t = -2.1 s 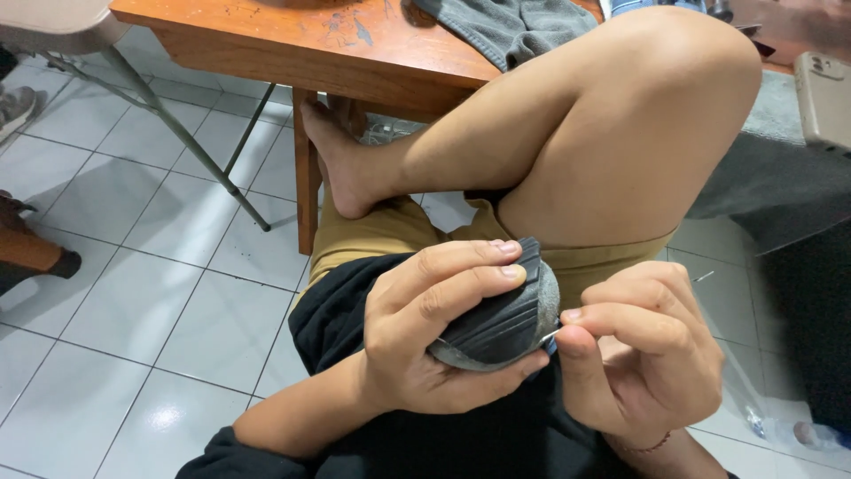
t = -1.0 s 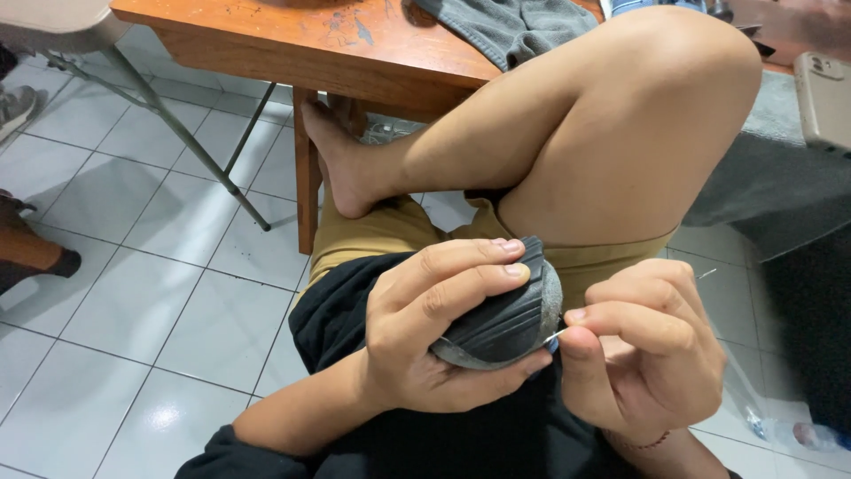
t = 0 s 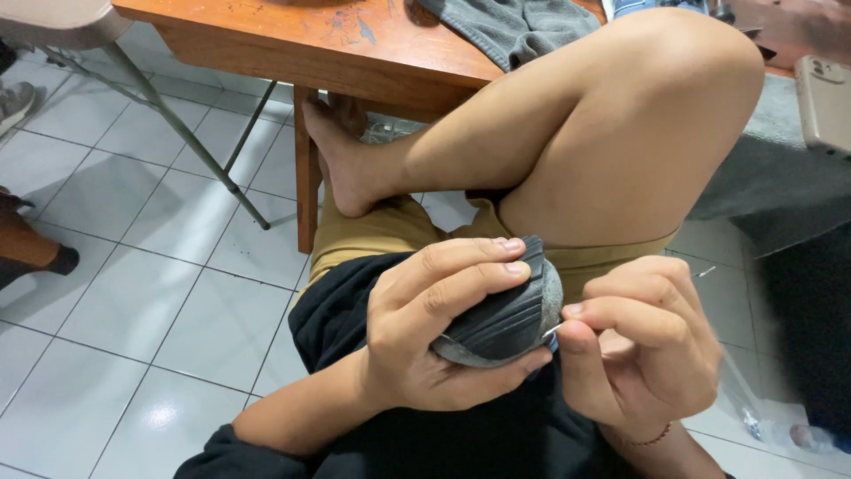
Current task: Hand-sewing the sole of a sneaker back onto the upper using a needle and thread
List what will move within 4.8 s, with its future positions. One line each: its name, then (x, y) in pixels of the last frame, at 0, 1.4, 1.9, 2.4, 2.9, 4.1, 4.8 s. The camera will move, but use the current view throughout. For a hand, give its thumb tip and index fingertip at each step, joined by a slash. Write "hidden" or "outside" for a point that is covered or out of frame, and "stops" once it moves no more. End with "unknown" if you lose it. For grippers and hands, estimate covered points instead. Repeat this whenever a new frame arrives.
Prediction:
blue and gray sneaker: (505, 314) (463, 272) (459, 247) (474, 258) (479, 263) (485, 266) (486, 264)
thin metal needle tool with bent tips: (612, 330) (597, 302) (587, 308) (590, 305) (584, 296) (589, 296) (592, 293)
left hand: (544, 351)/(516, 271) (464, 338)/(467, 166) (496, 305)/(435, 155) (503, 325)/(451, 172) (506, 334)/(458, 177) (512, 339)/(466, 180) (512, 337)/(467, 180)
right hand: (574, 323)/(584, 316) (569, 296)/(565, 285) (560, 305)/(557, 291) (556, 287)/(554, 285) (551, 291)/(548, 294) (551, 297)/(550, 297) (557, 289)/(550, 296)

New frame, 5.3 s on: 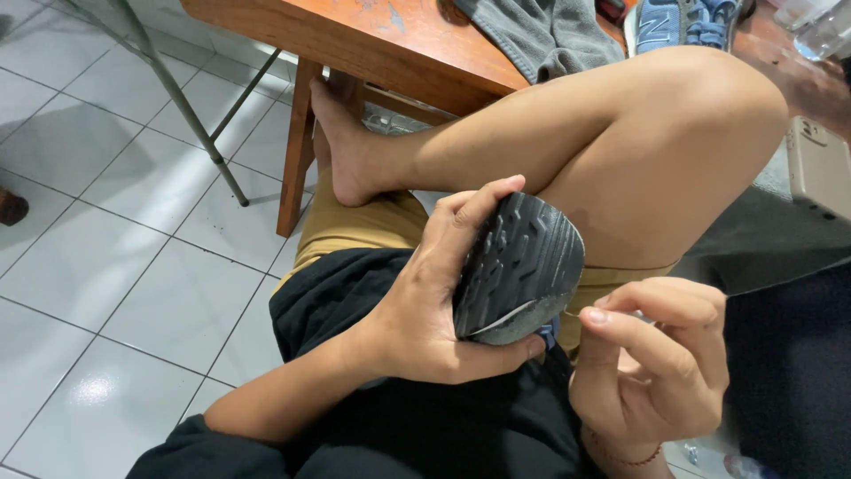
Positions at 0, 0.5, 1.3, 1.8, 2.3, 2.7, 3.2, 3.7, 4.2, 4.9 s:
blue and gray sneaker: (520, 271) (522, 274) (503, 266) (422, 239) (490, 275) (546, 290) (514, 284) (521, 313) stops
thin metal needle tool with bent tips: (636, 317) (634, 320) (630, 327) (620, 328) (630, 355) (659, 359) (699, 350) (616, 354) (600, 343) (596, 351)
left hand: (535, 347)/(512, 185) (536, 350)/(513, 187) (522, 350)/(494, 169) (291, 155)/(371, 105) (385, 172)/(442, 174) (432, 181)/(494, 226) (469, 212)/(474, 183) (501, 246)/(496, 211) (513, 271)/(485, 202) (515, 273)/(484, 203)
right hand: (608, 307)/(593, 315) (584, 309)/(578, 314) (600, 317)/(602, 313) (590, 311)/(597, 300) (579, 405)/(623, 293) (626, 378)/(658, 289) (706, 338)/(694, 307) (592, 350)/(588, 355) (574, 342)/(547, 359) (584, 348)/(544, 368)

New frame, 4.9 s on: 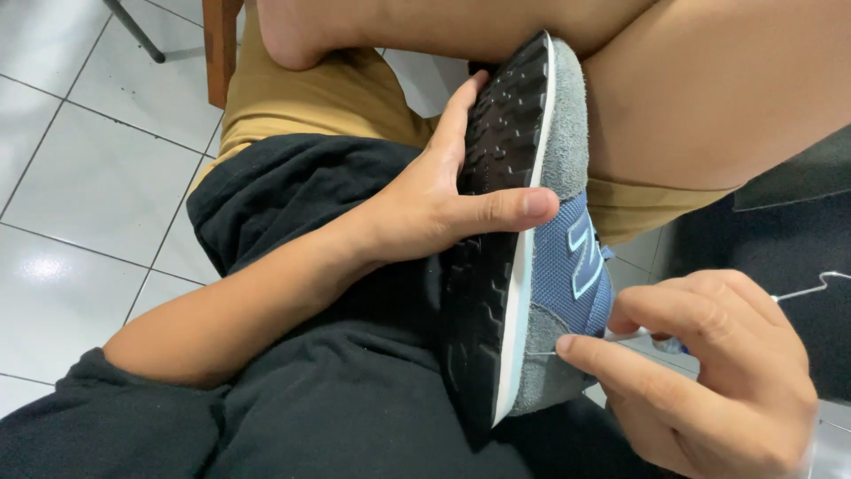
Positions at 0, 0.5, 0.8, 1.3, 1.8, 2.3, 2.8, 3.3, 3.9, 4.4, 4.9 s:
thin metal needle tool with bent tips: (652, 331) (651, 337) (654, 334) (655, 341) (662, 332) (660, 341) (660, 332) (659, 331) (658, 326) (659, 319) (660, 312)
right hand: (633, 324)/(565, 344) (635, 336)/(562, 349) (633, 327)/(566, 338) (627, 340)/(563, 350) (624, 306)/(576, 329) (622, 335)/(567, 348) (623, 315)/(575, 330) (618, 310)/(574, 330) (615, 309)/(574, 326) (631, 295)/(575, 319) (620, 289)/(578, 311)

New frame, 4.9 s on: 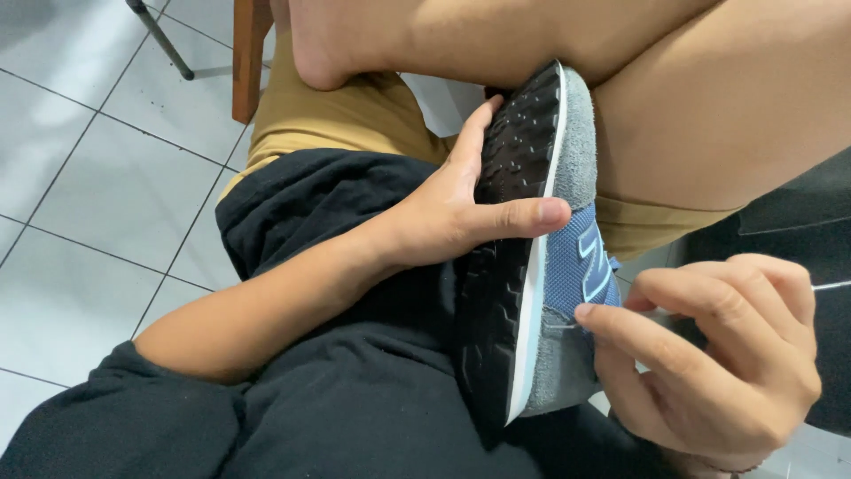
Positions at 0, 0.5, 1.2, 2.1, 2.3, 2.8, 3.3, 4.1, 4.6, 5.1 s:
blue and gray sneaker: (539, 253) (539, 254) (521, 126) (544, 222) (570, 244) (598, 237) (589, 230) (579, 244) (583, 251) (581, 254)
thin metal needle tool with bent tips: (662, 315) (670, 311) (643, 351) outside outside (684, 288) (667, 275) (666, 285) (677, 291) (683, 295)
left hand: (558, 209)/(507, 98) (551, 208)/(499, 95) (504, 227)/outside (564, 336)/(555, 21) (597, 355)/(564, 86) (584, 263)/(568, 122) (582, 269)/(557, 121) (578, 285)/(568, 131) (587, 290)/(569, 133) (584, 290)/(572, 131)
right hand: (625, 294)/(587, 314) (618, 289)/(597, 310) (587, 367)/(563, 359) (827, 288)/(794, 282) outside (630, 281)/(631, 274) (618, 277)/(606, 264) (623, 274)/(606, 275) (628, 287)/(608, 280) (634, 288)/(614, 280)

